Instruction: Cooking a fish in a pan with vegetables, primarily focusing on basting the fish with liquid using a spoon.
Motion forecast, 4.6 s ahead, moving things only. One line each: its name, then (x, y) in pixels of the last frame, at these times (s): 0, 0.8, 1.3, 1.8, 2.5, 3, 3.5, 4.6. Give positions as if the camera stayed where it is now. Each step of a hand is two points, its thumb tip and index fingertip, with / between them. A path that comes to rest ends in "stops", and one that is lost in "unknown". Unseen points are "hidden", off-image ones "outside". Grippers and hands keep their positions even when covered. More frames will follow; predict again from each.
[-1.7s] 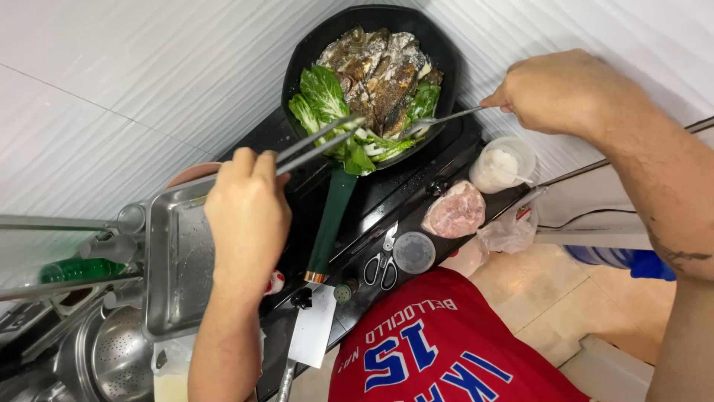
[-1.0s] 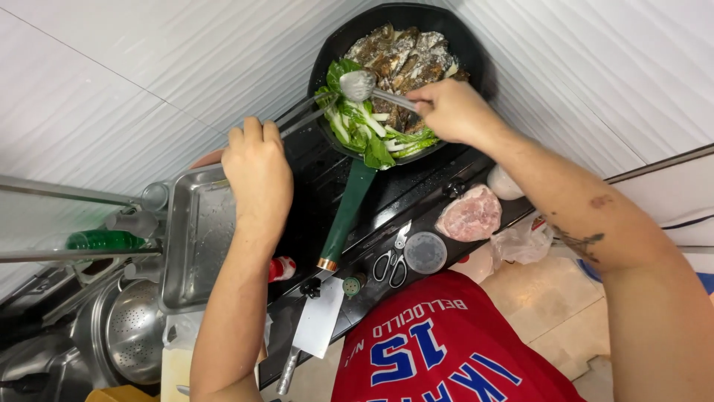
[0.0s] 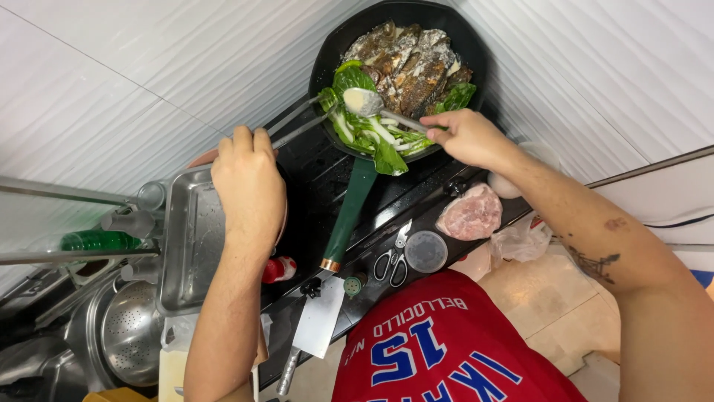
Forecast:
metal tongs: (287, 126) (300, 115) (285, 118) (284, 112) (293, 112) (280, 120) (288, 116) (277, 125)
long metal slotted spoon: (402, 119) (407, 112) (385, 124) (446, 98) (406, 115) (390, 125) (459, 109) (388, 126)
left hand: (271, 154)/(259, 140) (284, 142)/(271, 121) (272, 149)/(258, 130) (268, 146)/(252, 125) (271, 146)/(258, 124) (262, 154)/(248, 135) (266, 149)/(256, 130) (262, 160)/(245, 140)
right hand: (429, 139)/(421, 130) (434, 141)/(425, 134) (409, 154)/(400, 146) (482, 125)/(476, 112) (432, 147)/(425, 138) (412, 142)/(405, 137) (497, 133)/(487, 124) (408, 139)/(405, 138)

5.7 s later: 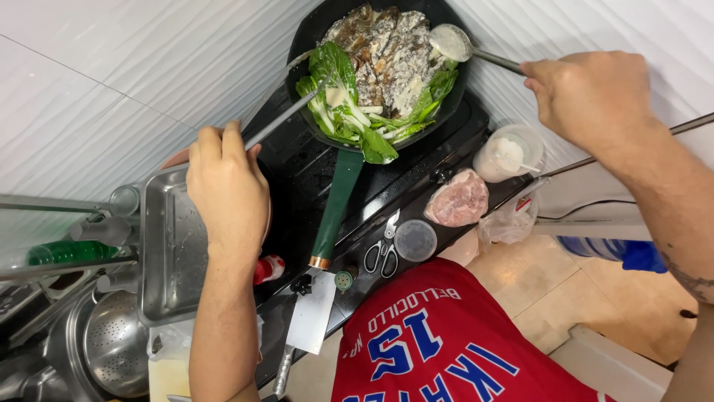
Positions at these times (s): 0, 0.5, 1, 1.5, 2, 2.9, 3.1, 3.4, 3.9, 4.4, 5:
metal tongs: (272, 109) (260, 114) (259, 112) (254, 116) (255, 113) (253, 122) (266, 126) (280, 116) (282, 119) (283, 126) (316, 131)
long metal slotted spoon: (492, 59) (379, 111) (378, 103) (385, 39) (376, 108) (410, 26) (402, 30) (388, 74) (378, 64) (398, 99) (458, 97)
left hand: (250, 147)/(237, 128) (243, 153)/(224, 134) (242, 153)/(223, 135) (237, 158)/(220, 138) (240, 156)/(216, 137) (231, 168)/(216, 145) (242, 160)/(228, 136) (259, 129)/(258, 123) (253, 137)/(257, 131) (242, 164)/(252, 140) (282, 153)/(292, 146)
right hand: (535, 76)/(526, 67) (398, 130)/(394, 125) (411, 120)/(405, 115) (401, 62)/(403, 55) (399, 128)/(397, 127) (432, 46)/(427, 36) (430, 54)/(423, 40) (411, 104)/(405, 92) (396, 93)/(394, 87) (435, 105)/(423, 100) (508, 79)/(493, 81)

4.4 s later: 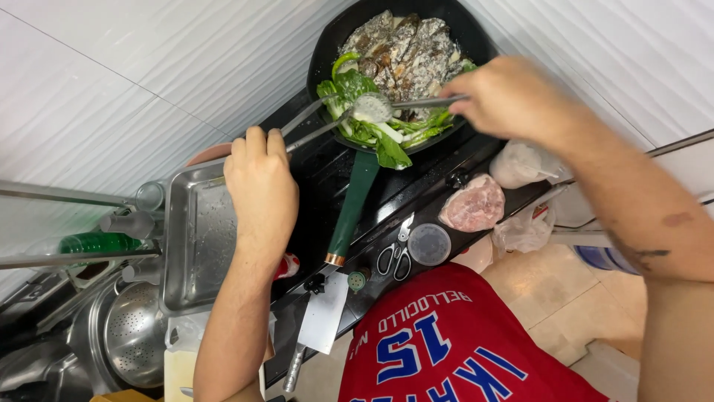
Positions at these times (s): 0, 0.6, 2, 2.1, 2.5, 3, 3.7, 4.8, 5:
metal tongs: (303, 128) (334, 133) (319, 126) (320, 127) (315, 139) (309, 126) (310, 142) (298, 107) (309, 106)
long metal slotted spoon: (415, 104) (473, 103) (424, 98) (429, 93) (453, 103) (409, 109) (402, 48) (411, 87) (392, 102)
bok choy leaves: (363, 118) (369, 114) (361, 104) stops
left hand: (264, 164)/(273, 140) (302, 154)/(311, 147) (290, 152)/(298, 139) (292, 149)/(295, 137) (277, 158)/(288, 158) (278, 153)/(282, 145) (284, 163)/(281, 159) (283, 133)/(274, 121) (290, 125)/(287, 120)
right hand: (452, 110)/(439, 105) (524, 86)/(510, 88) (451, 99)/(445, 100) (462, 96)/(457, 95) (500, 93)/(497, 94) (446, 104)/(439, 100) (449, 67)/(434, 56) (435, 106)/(430, 105) (412, 134)/(405, 130)

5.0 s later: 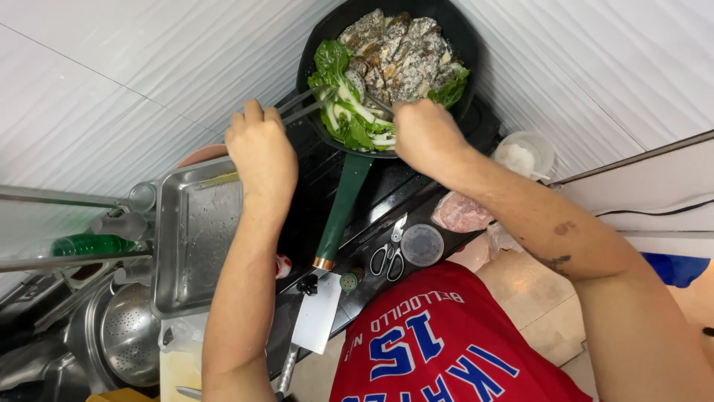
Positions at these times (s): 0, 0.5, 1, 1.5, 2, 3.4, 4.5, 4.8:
metal tongs: (295, 109) (302, 134) (306, 124) (294, 118) (281, 132) (274, 153) (265, 166) (295, 162)
long metal slotted spoon: (379, 105) (400, 118) (431, 103) (442, 114) (441, 113) (426, 97) (393, 109) (457, 99)
left hand: (276, 129)/(272, 124) (284, 161)/(276, 146) (291, 151)/(283, 137) (267, 151)/(257, 135) (259, 166)/(248, 148) (256, 200)/(241, 182) (247, 214)/(229, 195) (276, 194)/(261, 172)
right hand: (398, 138)/(392, 134) (426, 140)/(427, 133) (463, 130)/(458, 117) (537, 143)/(516, 146) (453, 178)/(462, 189) (453, 114)/(461, 117) (423, 127)/(425, 128) (518, 94)/(512, 93)

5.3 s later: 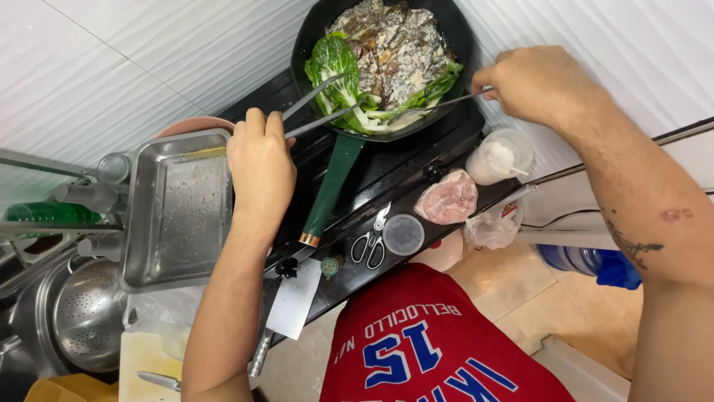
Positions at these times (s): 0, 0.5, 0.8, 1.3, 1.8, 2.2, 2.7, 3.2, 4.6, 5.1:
metal tongs: (307, 113) (306, 106) (320, 111) (319, 113) (312, 109) (297, 110) (300, 102) (299, 96) (283, 98) (277, 90)
long metal slotted spoon: (444, 104) (472, 98) (481, 62) (451, 99) (480, 79) (437, 105) (482, 83) (470, 81) (443, 105) (412, 53)
left hand: (284, 141)/(276, 119) (280, 135)/(268, 107) (295, 139)/(287, 111) (294, 146)/(283, 116) (288, 141)/(279, 112) (272, 145)/(257, 118) (272, 136)/(260, 111) (270, 134)/(258, 106) (257, 136)/(244, 108) (239, 124)/(246, 94)
right hand: (495, 96)/(476, 95) (528, 87)/(513, 88) (544, 55)/(534, 51) (536, 90)/(488, 96) (546, 71)/(536, 69) (486, 107)/(469, 105) (550, 64)/(539, 62) (526, 80)/(503, 80) (503, 98)/(478, 98) (449, 59)/(448, 62)

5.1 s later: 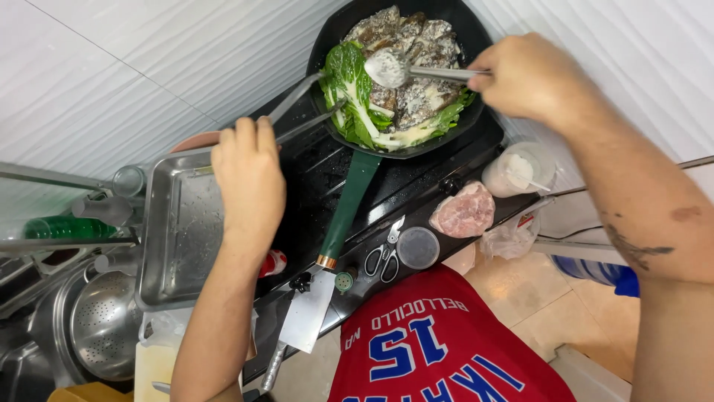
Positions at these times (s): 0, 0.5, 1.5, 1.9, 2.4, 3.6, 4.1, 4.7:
metal tongs: (292, 115) (317, 110) (314, 115) (315, 126) (312, 112) (358, 143) (356, 140) (352, 141)
long metal slotted spoon: (430, 73) (397, 86) (415, 90) (450, 84) (394, 91) (474, 105) (491, 95) (468, 113)
bok choy leaves: (357, 100) (354, 97) (355, 103) (357, 108) (355, 103) (365, 113) stops
left hand: (254, 150)/(261, 119) (284, 132)/(288, 117) (291, 134)/(286, 121) (284, 142)/(285, 123) (280, 132)/(289, 122) (333, 162)/(328, 155) (333, 160)/(324, 138) (325, 164)/(322, 146)
right hand: (471, 84)/(469, 85) (423, 97)/(424, 95) (457, 97)/(446, 98) (500, 79)/(495, 74) (419, 102)/(419, 107) (529, 89)/(523, 93) (571, 79)/(547, 79) (537, 105)/(512, 102)

